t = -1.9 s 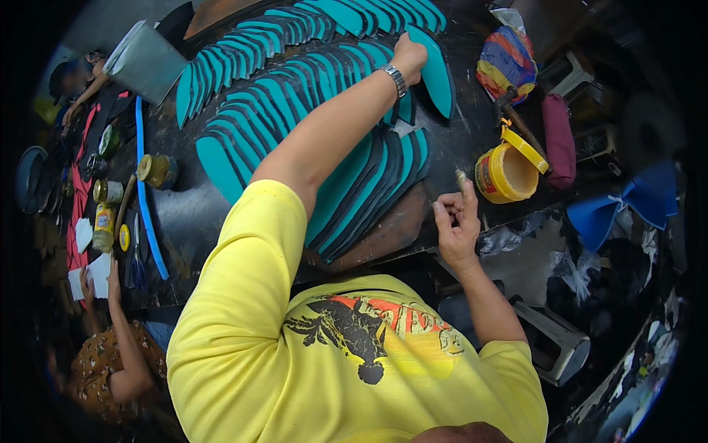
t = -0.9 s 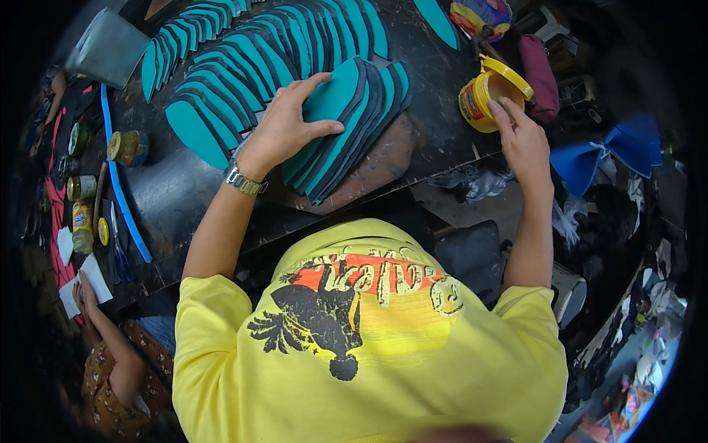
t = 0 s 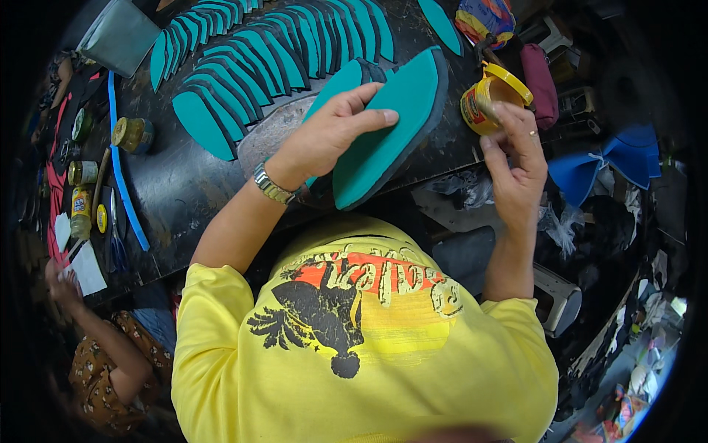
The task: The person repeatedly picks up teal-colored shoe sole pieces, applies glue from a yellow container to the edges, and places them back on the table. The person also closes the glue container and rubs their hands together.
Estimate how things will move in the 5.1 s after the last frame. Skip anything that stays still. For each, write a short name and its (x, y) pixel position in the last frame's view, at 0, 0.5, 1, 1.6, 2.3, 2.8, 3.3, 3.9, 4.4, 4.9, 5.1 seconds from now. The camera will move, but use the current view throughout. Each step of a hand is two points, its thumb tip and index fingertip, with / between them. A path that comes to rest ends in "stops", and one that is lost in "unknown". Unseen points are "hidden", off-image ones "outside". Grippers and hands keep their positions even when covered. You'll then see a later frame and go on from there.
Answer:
teal and black sole piece: (389, 128) (392, 150) (383, 145) (385, 153) (425, 29) (433, 31) stops
teal and black sole piece: (335, 92) (335, 92) (335, 92) (335, 92) (335, 92) (335, 92) (342, 105) (333, 103) (388, 158) (378, 151) (377, 151)
left hand: (395, 116)/(402, 94) (399, 133)/(409, 91) (387, 118)/(395, 86) (390, 131)/(402, 94) (422, 11)/(416, 7) (422, 16)/(401, 3) (344, 114)/(327, 74) (349, 104)/(336, 57) (411, 138)/(424, 100) (394, 117)/(406, 89) (391, 119)/(402, 88)
right hand: (484, 143)/(486, 106) (438, 132)/(447, 73) (426, 163)/(421, 123) (423, 146)/(434, 94) (434, 145)/(457, 112) (429, 146)/(446, 112) (501, 117)/(508, 112) (487, 144)/(507, 117) (465, 125)/(462, 84) (429, 156)/(422, 112) (428, 158)/(419, 119)

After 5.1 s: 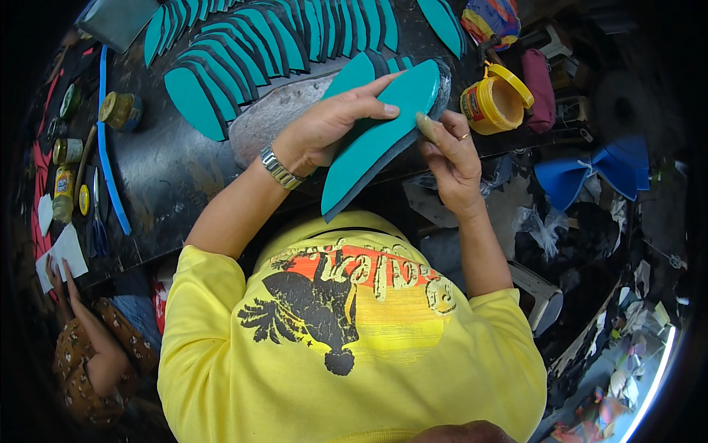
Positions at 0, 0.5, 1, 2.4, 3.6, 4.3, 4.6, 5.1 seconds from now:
teal and black sole piece: (384, 137) (384, 147) (374, 136) (431, 23) (436, 28) stops
teal and black sole piece: (352, 76) (352, 76) (352, 76) (352, 76) (398, 137) (387, 145) (391, 148) (394, 152)
left hand: (395, 108)/(406, 79) (399, 134)/(420, 92) (383, 104)/(397, 78) (419, 7)/outside (414, 115)/(421, 98) (405, 111)/(421, 90) (406, 114)/(422, 89) (407, 121)/(426, 93)
right hand: (426, 151)/(424, 110) (435, 111)/(449, 69) (414, 145)/(410, 102) (423, 137)/(450, 103) (480, 147)/(480, 115) (411, 177)/(403, 139) (439, 144)/(438, 102) (441, 131)/(452, 86)

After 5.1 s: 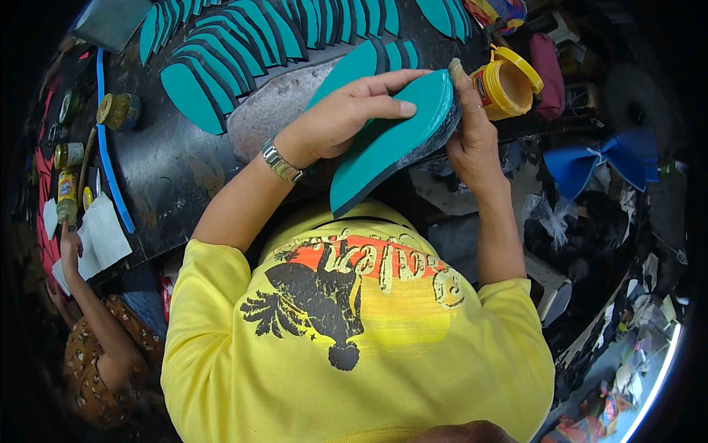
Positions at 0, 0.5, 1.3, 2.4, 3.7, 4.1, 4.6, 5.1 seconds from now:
teal and black sole piece: (395, 141) (391, 134) (411, 5) (431, 10) stops
teal and black sole piece: (346, 70) (346, 70) (346, 70) (355, 87) (410, 149) (399, 141) (403, 148) (385, 107)
left hand: (410, 107)/(429, 78) (407, 100)/(426, 72) outside (357, 89)/(356, 33) (427, 120)/(441, 87) (416, 98)/(428, 76) (425, 120)/(437, 85) (390, 57)/(397, 47)
right hand: (447, 117)/(457, 69) (426, 143)/(422, 104) (441, 117)/(466, 86) (501, 90)/(505, 102) (446, 137)/(472, 80) (426, 167)/(427, 131) (449, 119)/(458, 71) (427, 151)/(427, 102)

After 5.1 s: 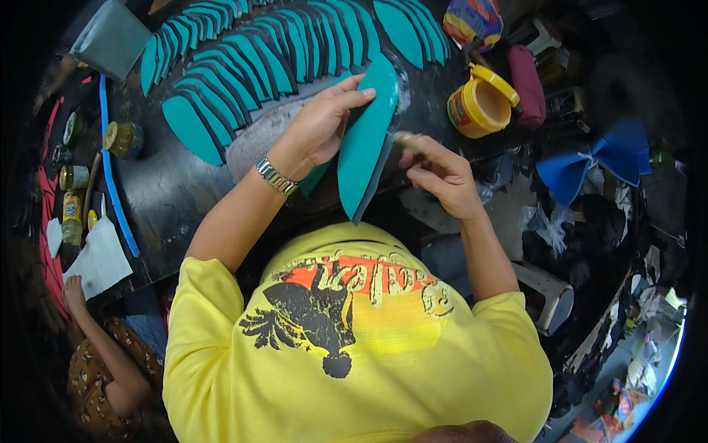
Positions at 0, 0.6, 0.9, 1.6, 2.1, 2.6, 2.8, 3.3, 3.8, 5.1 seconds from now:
teal and black sole piece: (367, 135) (382, 32) (391, 36) stops
teal and black sole piece: (317, 172) (317, 172) (317, 172) (334, 119) (348, 109) (371, 163) (374, 160) (364, 160) (366, 164) (361, 74)
left hand: (371, 87)/(378, 77) (368, 6)/(353, 4) (377, 13)/(362, 13) (351, 135)/(336, 79) (364, 107)/(357, 63) (397, 144)/(411, 103) (392, 130)/(406, 101) (386, 124)/(401, 99) (389, 129)/(405, 106) (340, 28)/(343, 25)
right hand: (411, 173)/(408, 127) (428, 128)/(455, 97) (422, 132)/(449, 98) (474, 122)/(490, 110) (477, 153)/(488, 124) (438, 138)/(431, 82) (430, 145)/(430, 89) (425, 157)/(409, 122) (437, 133)/(431, 89) (422, 124)/(449, 88)

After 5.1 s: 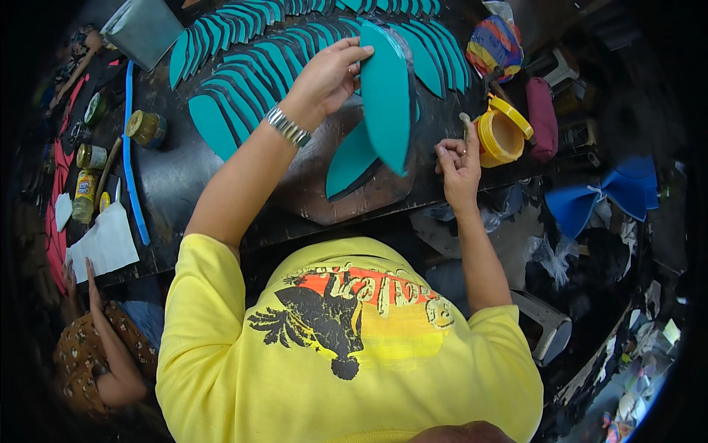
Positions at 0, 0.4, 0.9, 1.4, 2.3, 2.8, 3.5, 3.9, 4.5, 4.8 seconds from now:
teal and black sole piece: (386, 97) (406, 58) (412, 69) stops
teal and black sole piece: (351, 161) (351, 161) (351, 161) (376, 136) (389, 186) (384, 188) stops
left hand: (369, 49)/(372, 47) (386, 29)/(380, 28) (395, 114)/(389, 74) (394, 139)/(394, 94) (416, 158)/(427, 134) (410, 147)/(427, 132) (411, 152)/(425, 131) (410, 153)/(425, 132) (406, 143)/(421, 125) (410, 150)/(428, 127)
right hand: (439, 150)/(467, 116) (437, 156)/(466, 123) (434, 156)/(457, 123) (490, 145)/(501, 148) (453, 180)/(446, 141) (426, 190)/(439, 138) (452, 159)/(440, 123) (441, 162)/(435, 120) (425, 194)/(413, 161) (425, 170)/(438, 122)

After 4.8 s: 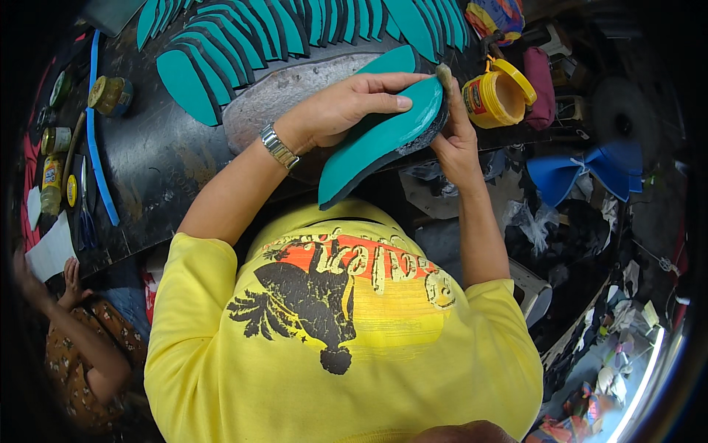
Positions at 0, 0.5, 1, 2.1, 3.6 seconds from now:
teal and black sole piece: (382, 141) (379, 131) (357, 83) (408, 22) (408, 22)
teal and black sole piece: (388, 62) (388, 62) (388, 62) (388, 62) (404, 134)
left hand: (413, 102)/(430, 80) (405, 90)/(422, 74) (349, 36)/(354, 20) (389, 22)/outside (428, 122)/(436, 76)
right hand: (422, 125)/(441, 76) (420, 123)/(442, 72) (422, 125)/(450, 82) (433, 115)/(462, 85) (464, 117)/(461, 78)

